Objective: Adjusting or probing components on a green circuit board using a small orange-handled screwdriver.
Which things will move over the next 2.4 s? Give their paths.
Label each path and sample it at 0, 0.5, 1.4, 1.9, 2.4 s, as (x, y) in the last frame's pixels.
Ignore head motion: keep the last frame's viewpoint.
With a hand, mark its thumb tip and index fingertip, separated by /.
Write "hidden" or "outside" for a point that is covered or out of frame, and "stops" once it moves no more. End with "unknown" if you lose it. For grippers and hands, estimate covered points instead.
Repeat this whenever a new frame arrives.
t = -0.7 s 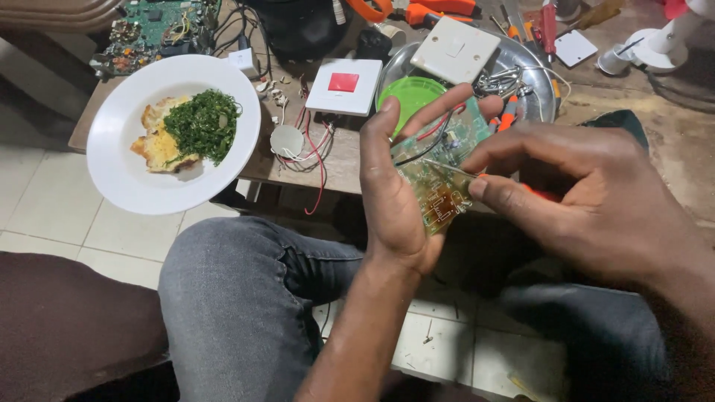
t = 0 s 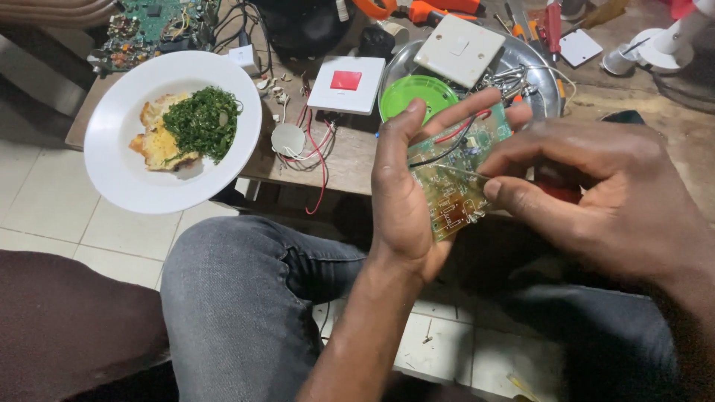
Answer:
small green circuit board with red and black wires: (458, 173) (468, 193) (465, 191) (459, 183) (409, 141)
small orange-handled screwdriver: (522, 184) (534, 194) (527, 180) (519, 173) (507, 190)
left hand: (418, 101)/(501, 95) (447, 117)/(525, 116) (423, 96)/(522, 110) (425, 104)/(506, 109) (356, 107)/(410, 71)
right hand: (492, 186)/(492, 186) (504, 198)/(504, 203) (491, 193)/(510, 172) (475, 188)/(506, 154) (480, 201)/(473, 182)

